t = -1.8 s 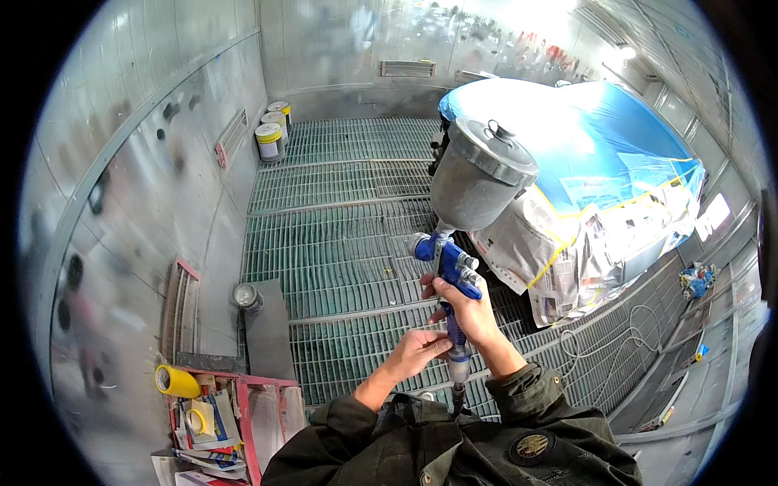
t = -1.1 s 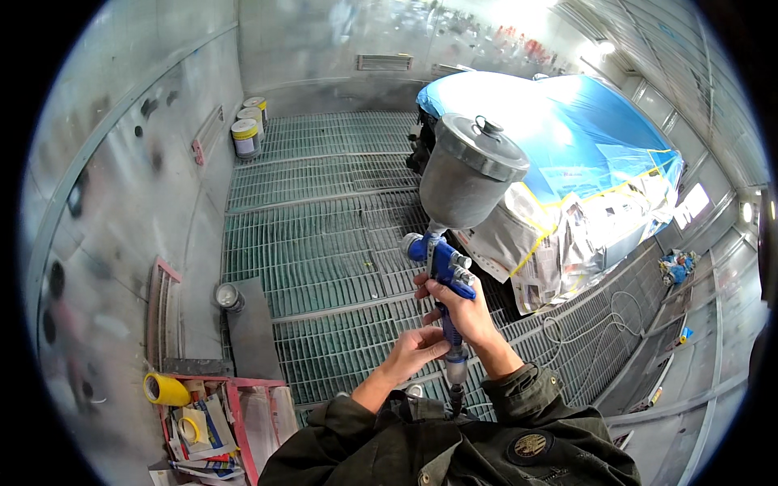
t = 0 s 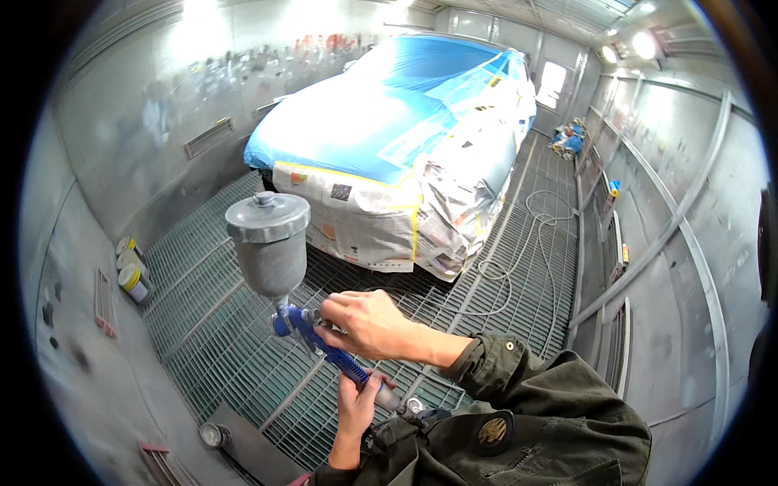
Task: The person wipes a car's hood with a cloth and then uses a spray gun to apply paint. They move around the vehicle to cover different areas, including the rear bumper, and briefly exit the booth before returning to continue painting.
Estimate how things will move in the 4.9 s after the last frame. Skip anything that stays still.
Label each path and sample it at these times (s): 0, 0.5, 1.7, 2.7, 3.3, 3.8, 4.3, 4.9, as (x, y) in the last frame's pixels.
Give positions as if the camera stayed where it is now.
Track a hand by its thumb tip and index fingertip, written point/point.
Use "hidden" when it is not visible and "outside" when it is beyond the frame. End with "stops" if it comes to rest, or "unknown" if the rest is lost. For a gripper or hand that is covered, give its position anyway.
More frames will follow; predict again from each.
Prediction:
blue spray gun with grey cup: (289, 313) (280, 310) (271, 315) (259, 338) (261, 354) (297, 363) (453, 305) (558, 273)
pale yellow wiping cloth: outside outside outside outside outside (215, 478) (436, 353) (537, 278)
long grey air hose: (496, 277) (496, 277) (496, 277) (496, 277) (496, 277) (311, 428) (389, 303) (534, 250)
left hand: (376, 375)/(373, 371) (364, 387)/(356, 377) (348, 385)/(338, 370) outside outside (244, 464)/(255, 462) (417, 356)/(442, 355) (522, 308)/(521, 297)
right hand: (321, 331)/(338, 320) (304, 347)/(288, 328) (287, 337)/(279, 327) (273, 361)/(271, 342) (275, 378)/(273, 362) (314, 388)/(319, 395) (451, 345)/(442, 324) (548, 288)/(550, 288)

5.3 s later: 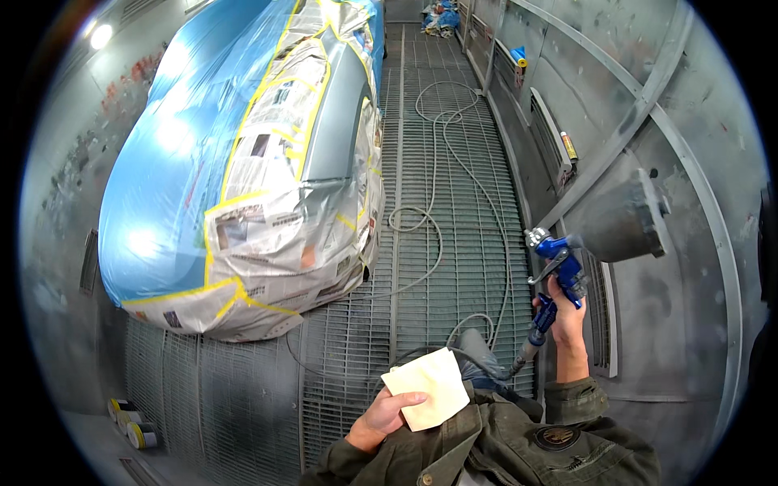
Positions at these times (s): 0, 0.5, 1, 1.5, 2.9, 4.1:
blue spray gun with grey cup: (565, 253) (546, 131) (489, 76) (461, 49) (436, 38) (427, 45)
pale yellow wiping cloth: (428, 389) (500, 192) (383, 175) (333, 101) (354, 15) (341, 67)
long grey air hose: (419, 261) (432, 230) (427, 197) (415, 187) (410, 157) (414, 177)
left hand: (421, 397)/(432, 369) (488, 239)/(493, 243) (361, 222)/(358, 227) (333, 162)/(315, 144) (344, 59)/(342, 47) (344, 121)/(327, 108)
right hand: (552, 276)/(551, 270) (543, 145)/(536, 138) (492, 87)/(485, 89) (467, 56)/(460, 65) (436, 39)/(431, 47) (434, 50)/(428, 59)

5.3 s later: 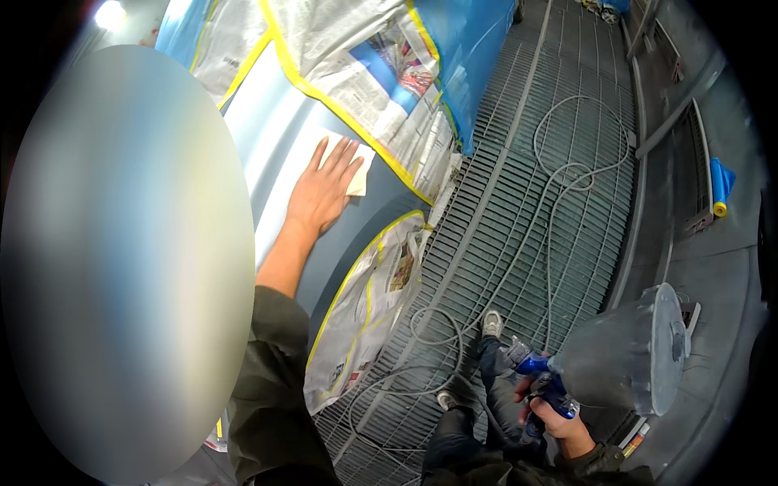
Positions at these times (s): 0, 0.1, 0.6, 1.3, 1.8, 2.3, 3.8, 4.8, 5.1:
blue spray gun with grey cup: (553, 371) (561, 365) (501, 430) (511, 410) (556, 344) (567, 331) outside outside outside
pale yellow wiping cloth: (340, 164) (358, 160) (280, 388) (346, 248) (407, 210) (418, 221) (254, 350) (364, 419) (338, 467)
long grey air hose: (444, 340) (452, 333) (424, 390) (473, 359) (504, 289) (491, 278) (345, 457) outside outside
left hand: (349, 199)/(361, 160) (360, 193)/(376, 161) (283, 402)/(296, 385) (349, 269)/(361, 243) (408, 223)/(413, 212) (416, 232)/(417, 223) (271, 363)/(257, 345) (359, 423)/(364, 413) (325, 468)/(329, 456)
right hand: (532, 406)/(544, 356) (538, 396)/(551, 346) (475, 453)/(498, 406) (492, 431)/(508, 398) (545, 351)/(539, 343) (553, 335)/(545, 336) outside/(454, 475) outside outside

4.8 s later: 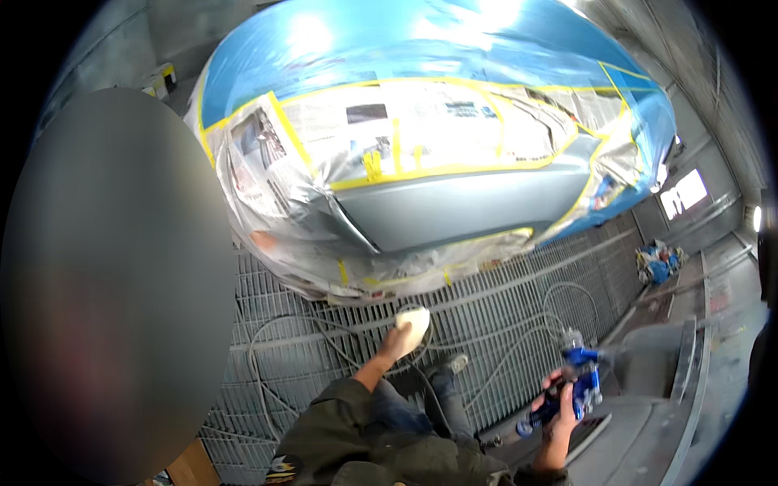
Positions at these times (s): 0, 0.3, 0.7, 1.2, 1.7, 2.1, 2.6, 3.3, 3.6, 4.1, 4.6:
blue spray gun with grey cup: (588, 364) (624, 347) (602, 317) (379, 353) (239, 352) (187, 370) (263, 381) (327, 401) (326, 403) (437, 422) (436, 385)
pale yellow wiping cloth: (412, 328) (412, 343) (484, 428) (422, 468) (334, 483) outside outside outside outside (323, 476) (380, 444)
long grey air hose: (419, 371) (442, 392) (488, 378) outside (202, 483) (169, 459) (185, 474) outside (539, 441) (532, 432) (556, 418)
left hand: (409, 327)/(412, 324) (399, 334)/(409, 326) (508, 405)/(514, 396) (437, 435)/(441, 424) (339, 454)/(348, 437) (333, 481)/(335, 452) outside/(387, 472) (411, 484)/(407, 464) (412, 484)/(405, 467) (298, 427)/(339, 405) (375, 370)/(384, 375)
right hand: (567, 386)/(565, 368) (610, 368)/(601, 344) (601, 343)/(568, 329) (418, 422)/(387, 422) (241, 428)/(231, 409) (199, 412)/(209, 404) (261, 478)/(241, 429) (413, 477)/(454, 473) (402, 474)/(433, 459) (415, 477)/(396, 417) (445, 478)/(440, 409)

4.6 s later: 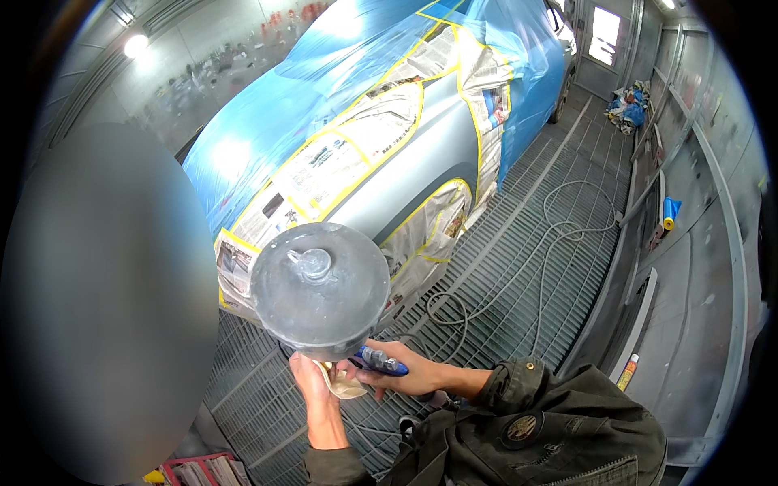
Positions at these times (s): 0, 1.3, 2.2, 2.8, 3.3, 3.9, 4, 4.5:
blue spray gun with grey cup: (334, 328) (439, 271) (595, 179) (413, 353) (375, 344) (400, 322) (407, 320) (498, 272)
pale yellow wiping cloth: (342, 382) (410, 380) (373, 446) (265, 447) (268, 443) (270, 438) (274, 437) (338, 444)
long grey air hose: (447, 311) (436, 390) (440, 425) (315, 414) (305, 395) (306, 392) (309, 391) (391, 415)
left hand: (303, 336)/(318, 339) (419, 363)/(413, 345) (376, 438)/(370, 437) (267, 433)/(258, 438) (268, 427)/(260, 433) (271, 423)/(263, 429) (275, 421)/(266, 427) (337, 435)/(332, 435)
right hand: (360, 379)/(340, 339) (442, 303)/(426, 296) (592, 207)/(575, 198) (396, 365)/(394, 357) (358, 354)/(358, 353) (384, 330)/(383, 332) (392, 329)/(390, 331) (492, 300)/(482, 293)

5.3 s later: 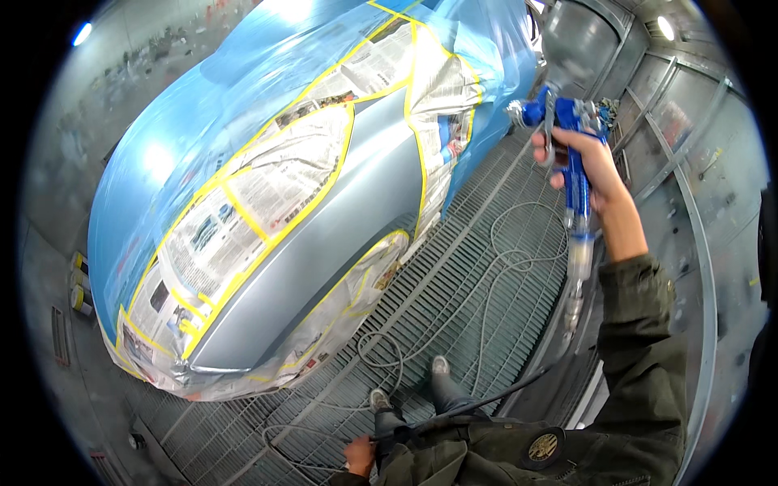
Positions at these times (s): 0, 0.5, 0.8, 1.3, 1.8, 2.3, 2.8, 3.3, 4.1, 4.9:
blue spray gun with grey cup: (562, 112) (430, 42) (392, 50) (413, 43) (401, 47) (408, 79) (451, 75) (386, 119) (197, 293) (307, 219)
pale yellow wiping cloth: hidden hidden (455, 395) (457, 389) (452, 387) (451, 394) (455, 395) (444, 419) (423, 475) (418, 468)
long grey air hose: (456, 412) (496, 354) (495, 344) (496, 336) (489, 334) (496, 353) (489, 339) (488, 366) (460, 439) (467, 440)
left hand: (374, 443)/(369, 442) (436, 400)/(431, 394) (449, 387)/(441, 380) (449, 378)/(442, 374) (444, 378)/(438, 374) (444, 386)/(438, 382) (446, 386)/(442, 382) (434, 410)/(428, 404) (414, 469)/(405, 463) (409, 458)/(406, 453)
right hand: (558, 129)/(542, 128) (432, 51)/(426, 58) (396, 58)/(393, 70) (413, 48)/(409, 54) (400, 55)/(400, 60) (422, 95)/(418, 104) (456, 92)/(457, 93) (401, 141)/(406, 143) (218, 312)/(225, 310) (326, 243)/(333, 247)

